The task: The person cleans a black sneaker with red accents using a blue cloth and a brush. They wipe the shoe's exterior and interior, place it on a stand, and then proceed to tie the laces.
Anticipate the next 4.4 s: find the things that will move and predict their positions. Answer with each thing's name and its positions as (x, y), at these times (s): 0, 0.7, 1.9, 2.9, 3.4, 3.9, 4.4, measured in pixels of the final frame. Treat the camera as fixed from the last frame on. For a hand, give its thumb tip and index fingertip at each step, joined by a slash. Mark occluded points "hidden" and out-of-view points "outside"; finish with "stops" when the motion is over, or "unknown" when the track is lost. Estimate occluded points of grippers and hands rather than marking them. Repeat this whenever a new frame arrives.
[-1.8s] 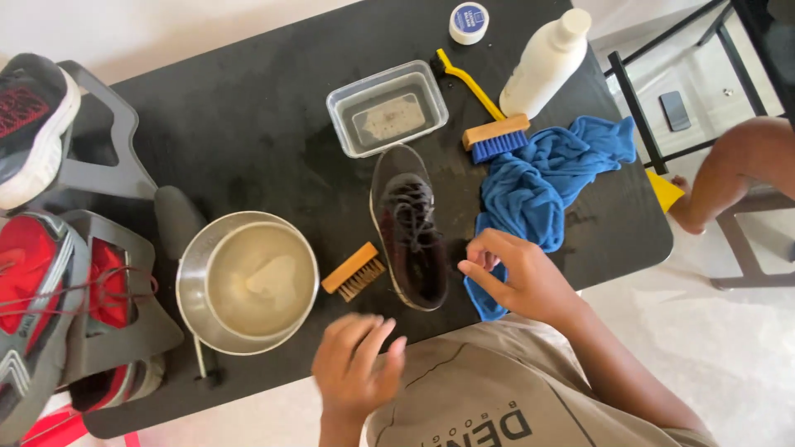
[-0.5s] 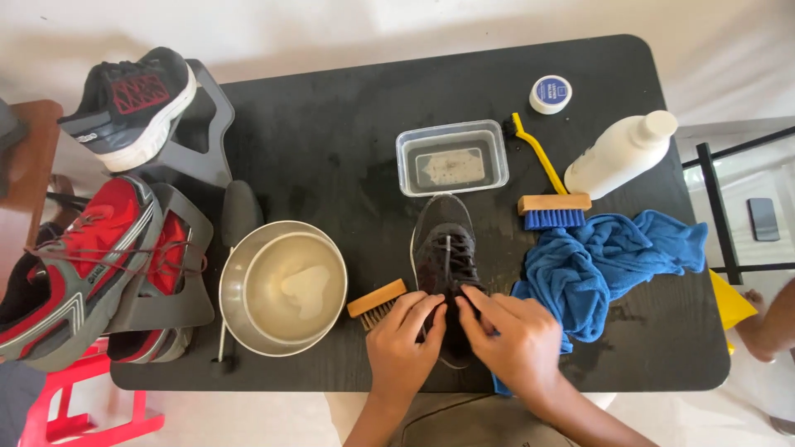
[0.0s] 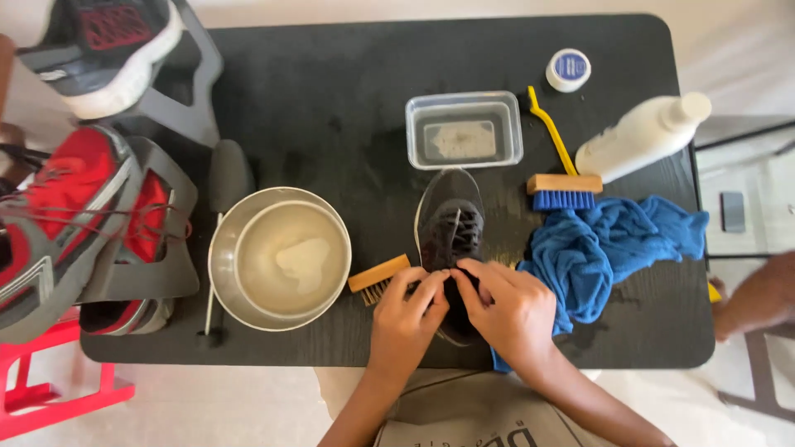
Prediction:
black shoelace: (456, 246) (460, 259) (475, 257) (465, 256) (457, 249) (461, 249) (465, 250)
left hand: (438, 281)/(444, 274) (433, 283)/(447, 276) (456, 274)/(458, 275) (420, 273)/(415, 286) (392, 287)/(385, 272) (428, 287)/(403, 267) (448, 272)/(441, 266)
right hand: (458, 271)/(461, 266) (505, 280)/(507, 297) (525, 224)/(527, 224) (528, 253)/(527, 254) (548, 222)/(555, 251) (477, 272)/(475, 264) (508, 259)/(501, 266)

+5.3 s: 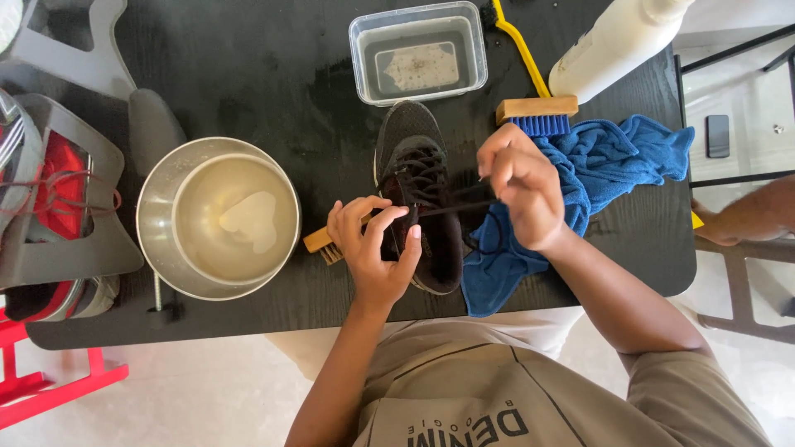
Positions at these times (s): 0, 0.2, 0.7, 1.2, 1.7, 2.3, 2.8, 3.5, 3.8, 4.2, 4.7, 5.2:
black shoelace: (432, 194) (427, 190) (425, 193) (430, 190) (417, 187) (425, 187) (421, 178) stops
left hand: (414, 223)/(406, 214) (415, 223)/(407, 214) (417, 227)/(410, 218) (418, 228)/(408, 219) (418, 225)/(407, 217) (417, 222)/(401, 213) (416, 222)/(396, 218) (398, 210)/(405, 205) (415, 229)/(410, 199) (415, 225)/(407, 198) (421, 218)/(414, 207) (407, 211)/(406, 206)
right hand: (500, 187)/(501, 202) (463, 222)/(456, 197) (448, 216)/(451, 219) (509, 161)/(510, 159) (429, 211)/(434, 210) (472, 213)/(473, 213) (433, 219)/(430, 211) (424, 207)/(434, 216) (428, 205)/(435, 213) (430, 204)/(441, 215) (430, 208)/(431, 209) (432, 209)/(425, 209)

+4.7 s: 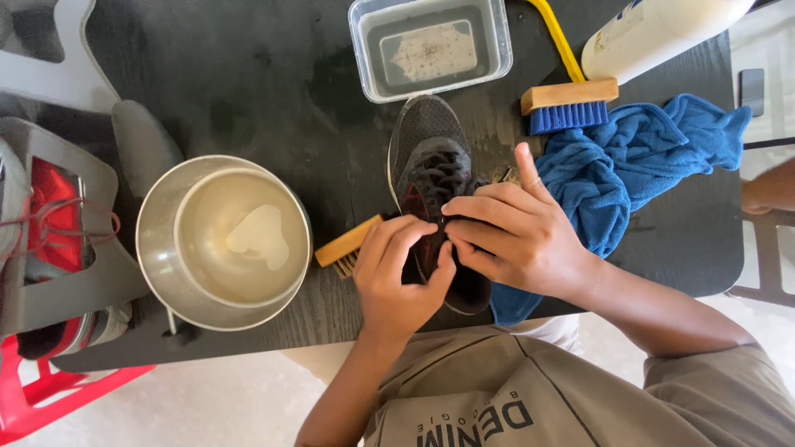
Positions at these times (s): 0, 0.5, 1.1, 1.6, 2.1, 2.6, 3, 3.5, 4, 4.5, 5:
black sneaker with red accents: (437, 205) (438, 209) (438, 233) (454, 245) (457, 243) (443, 240) (439, 225) (447, 223) (458, 229) (456, 222) (453, 221)
black shoelace: (441, 196) (440, 196) (441, 204) (451, 225) (454, 227) (442, 224) (439, 208) (445, 188) (453, 196) (457, 196) (451, 194)
left hand: (442, 241)/(433, 229) (426, 233)/(425, 229) (426, 246)/(442, 228) (430, 263)/(462, 255) (439, 262)/(460, 261) (438, 261)/(457, 266) (439, 246)/(455, 251) (449, 249)/(470, 228) (464, 264)/(464, 236) (462, 256)/(476, 240) (464, 262)/(469, 242)
right hand: (452, 229)/(453, 229) (454, 227)/(446, 227) (446, 243)/(448, 239) (468, 250)/(469, 252) (472, 251)/(476, 254) (458, 242)/(461, 245) (461, 229)/(462, 231) (468, 233)/(467, 232) (483, 236)/(484, 239) (483, 240)/(482, 242) (478, 245)/(473, 244)

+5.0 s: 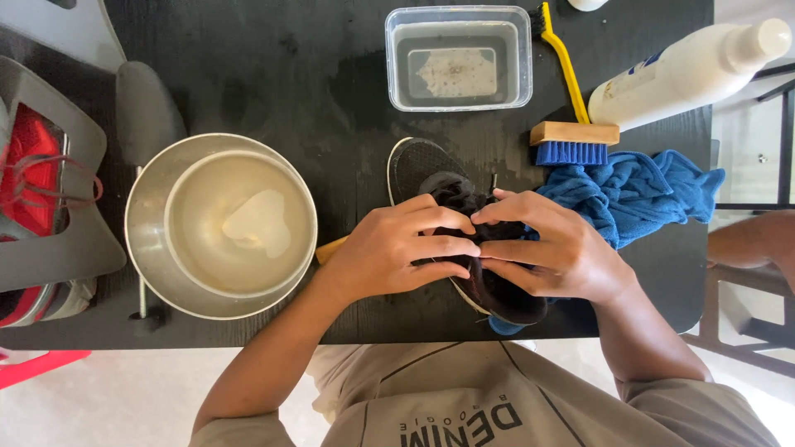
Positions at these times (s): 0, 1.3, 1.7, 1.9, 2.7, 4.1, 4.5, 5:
left hand: (472, 272)/(480, 253) (465, 260)/(458, 265) (467, 259)/(456, 262) (460, 259)/(449, 262) (463, 256)/(449, 272) (462, 267)/(473, 254) (462, 270)/(463, 261) (458, 269)/(468, 259)

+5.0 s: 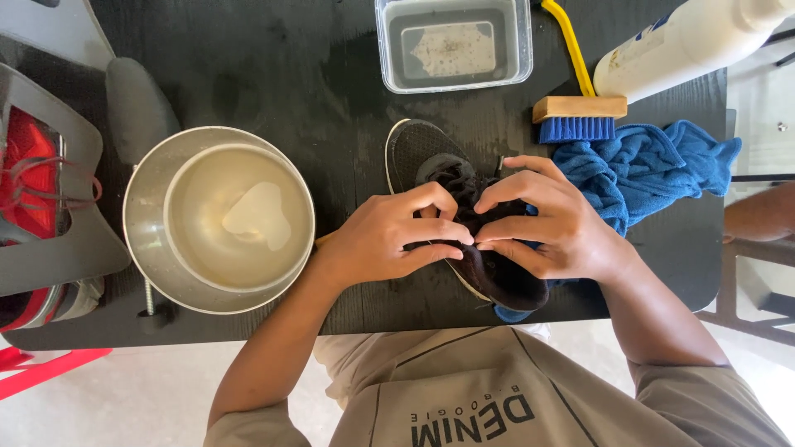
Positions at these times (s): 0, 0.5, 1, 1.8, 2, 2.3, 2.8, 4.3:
black shoelace: (463, 195) (461, 196) (461, 195) (480, 199) (475, 192) (466, 196) (470, 214) (457, 213)
left hand: (461, 254)/(470, 244) (469, 248)/(468, 239) (478, 242)/(467, 235) (483, 250)/(464, 236) (469, 233)/(470, 232) (459, 238)/(466, 237) (471, 245)/(447, 259) (418, 274)/(436, 256)
right hand: (483, 238)/(482, 242) (486, 232)/(483, 235) (490, 224)/(485, 227) (550, 165)/(549, 169) (524, 196)/(524, 184) (499, 234)/(507, 223) (508, 234)/(490, 237) (484, 235)/(485, 233)

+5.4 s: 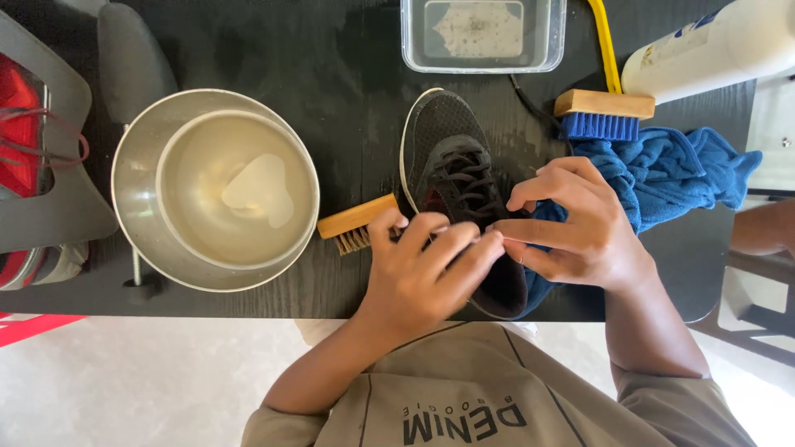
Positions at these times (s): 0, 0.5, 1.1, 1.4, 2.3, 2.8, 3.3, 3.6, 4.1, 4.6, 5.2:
black sneaker with red accents: (462, 204) (459, 208) (474, 205) (475, 203) (473, 211) stops
black shoelace: (470, 194) (466, 200) (484, 196) (473, 194) (478, 194) (476, 196) (482, 198) (486, 211) (488, 203) (493, 209) (481, 190)
left hand: (500, 238)/(489, 238) (482, 246)/(469, 256) (469, 249)/(459, 254) (429, 263)/(440, 249) (470, 242)/(448, 225) (462, 246)/(458, 216) (465, 247)/(475, 220) (464, 246)/(471, 220) (470, 247)/(469, 216) (461, 247)/(468, 217) (469, 248)/(473, 218)
right hand: (503, 226)/(499, 230) (492, 243)/(497, 235) (500, 220)/(523, 218) (504, 209)/(498, 211) (509, 212)/(507, 210) (487, 227)/(485, 233) (476, 249)/(494, 237) (528, 228)/(524, 238) (492, 253)/(495, 232) (544, 235)/(545, 239) (484, 235)/(489, 231)

